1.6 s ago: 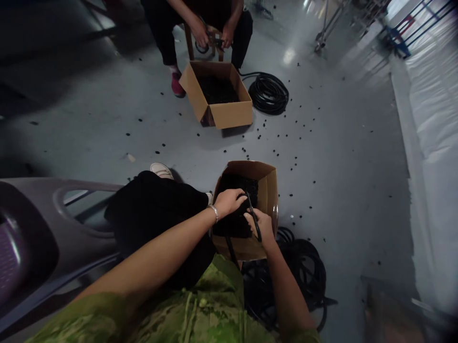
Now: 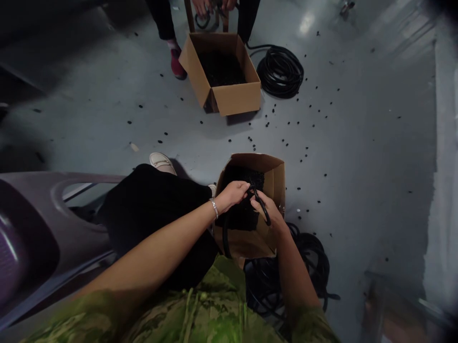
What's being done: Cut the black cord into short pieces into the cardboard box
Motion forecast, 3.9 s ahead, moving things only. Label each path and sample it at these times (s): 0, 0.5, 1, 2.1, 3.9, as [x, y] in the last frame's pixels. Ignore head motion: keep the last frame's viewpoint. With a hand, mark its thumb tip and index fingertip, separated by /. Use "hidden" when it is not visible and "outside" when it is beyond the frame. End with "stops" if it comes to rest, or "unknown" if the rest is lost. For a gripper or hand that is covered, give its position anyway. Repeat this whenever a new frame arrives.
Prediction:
black-handled scissors: [260, 203] [257, 210] [253, 217] [245, 233] [244, 223]
long black cord: [225, 238] [220, 234] [218, 237] [232, 229] [231, 226]
left hand: [251, 185]/[249, 194] [252, 188]/[249, 197] [250, 199]/[245, 207] [246, 186]/[241, 200] [240, 194]/[236, 199]
right hand: [251, 201]/[248, 196] [249, 209]/[248, 205] [245, 214]/[243, 210] [240, 234]/[243, 224] [240, 227]/[244, 219]

